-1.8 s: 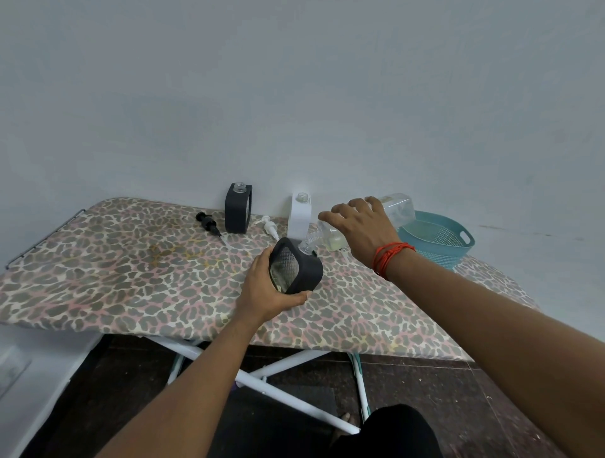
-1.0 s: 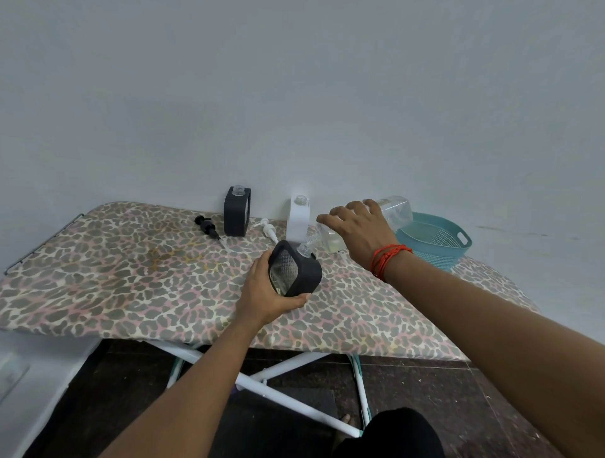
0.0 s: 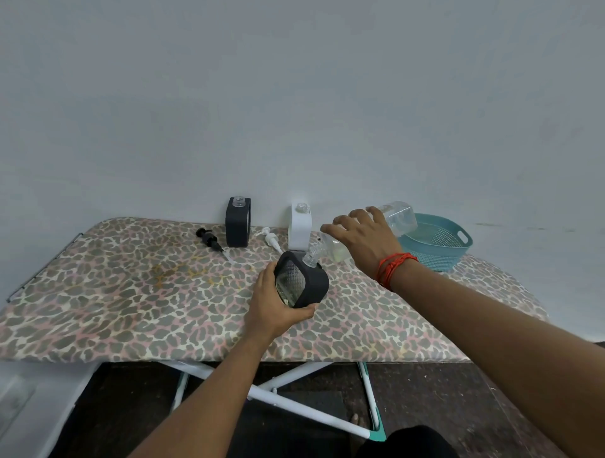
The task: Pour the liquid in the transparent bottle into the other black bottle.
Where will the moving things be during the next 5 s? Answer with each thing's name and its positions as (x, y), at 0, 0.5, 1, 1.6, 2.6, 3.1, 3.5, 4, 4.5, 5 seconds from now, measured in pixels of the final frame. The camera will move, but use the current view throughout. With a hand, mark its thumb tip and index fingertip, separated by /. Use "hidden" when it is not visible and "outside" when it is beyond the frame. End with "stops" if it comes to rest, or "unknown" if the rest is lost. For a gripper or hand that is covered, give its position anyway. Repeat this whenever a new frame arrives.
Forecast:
transparent dish soap bottle: (364, 233) (362, 232) (362, 232) (362, 231) (359, 227) (358, 225) (352, 212) (342, 208) (343, 202) (349, 192)
right hand: (365, 241)/(330, 230) (362, 240)/(327, 228) (361, 240)/(326, 229) (362, 239)/(327, 230) (353, 240)/(322, 230) (349, 238)/(320, 228) (341, 232)/(315, 228) (323, 225)/(305, 225) (322, 214)/(305, 215) (335, 202)/(304, 202)

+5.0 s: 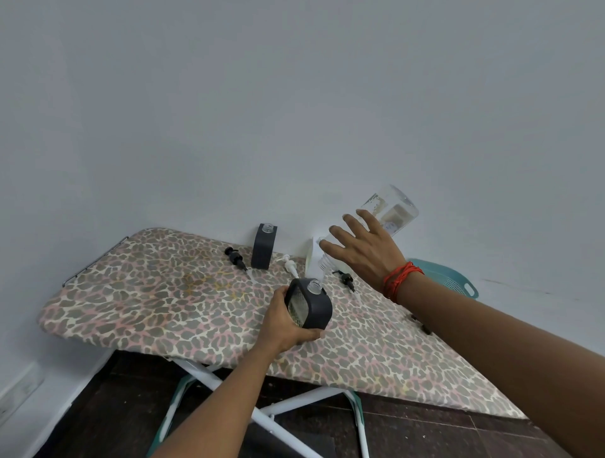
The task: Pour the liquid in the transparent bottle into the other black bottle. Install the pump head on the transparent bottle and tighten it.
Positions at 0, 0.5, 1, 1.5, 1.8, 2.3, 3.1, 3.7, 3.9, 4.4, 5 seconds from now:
black square dispenser bottle: (308, 304) (308, 304) (309, 303) (309, 303) (309, 304) (313, 298) (383, 274) stops
transparent dish soap bottle: (371, 232) (369, 229) (368, 230) (364, 237) (362, 244) (372, 282) (447, 321) (445, 323) (444, 323) (443, 323) (351, 303)
left hand: (325, 334)/(293, 289) (324, 334)/(293, 289) (324, 334)/(292, 289) (324, 334)/(293, 290) (325, 334)/(293, 290) (331, 326)/(298, 285) (390, 293)/(375, 265) (386, 291)/(371, 266) (385, 291)/(366, 269) (353, 322)/(344, 299) (362, 347)/(342, 314)
right hand: (358, 239)/(331, 236) (356, 237)/(329, 234) (354, 238)/(329, 235) (347, 246)/(327, 241) (347, 255)/(324, 250) (367, 292)/(353, 253) (428, 327)/(457, 320) (428, 333)/(456, 325) (428, 333)/(454, 326) (437, 328)/(450, 323) (389, 306)/(377, 302)

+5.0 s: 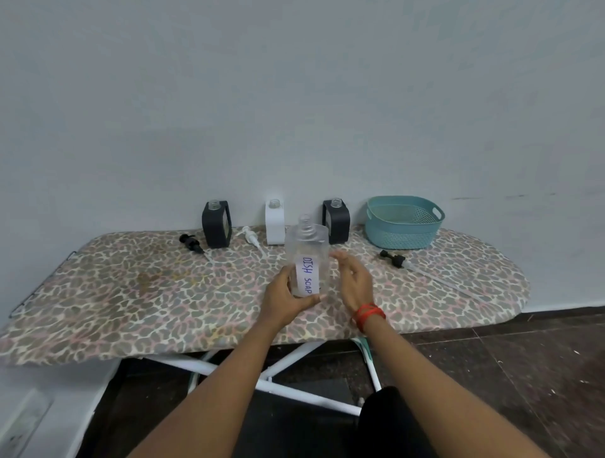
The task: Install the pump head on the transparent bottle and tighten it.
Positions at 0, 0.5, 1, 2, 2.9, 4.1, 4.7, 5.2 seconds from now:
black pump head with long tube: (397, 261) (387, 261) (361, 160) (325, 186) (309, 207) (305, 210) (304, 207) (300, 209)
left hand: (324, 299)/(302, 271) (325, 296)/(305, 269) (320, 286)/(293, 263) (320, 284)/(296, 263) (319, 286)/(296, 264) (319, 288)/(295, 269) (317, 291)/(297, 270) (317, 294)/(293, 273)
right hand: (340, 252)/(331, 251) (389, 265)/(397, 258) (352, 165)/(355, 159) (317, 196)/(320, 186) (301, 220)/(305, 208) (296, 221)/(300, 211) (302, 219)/(296, 210) (285, 218)/(298, 205)

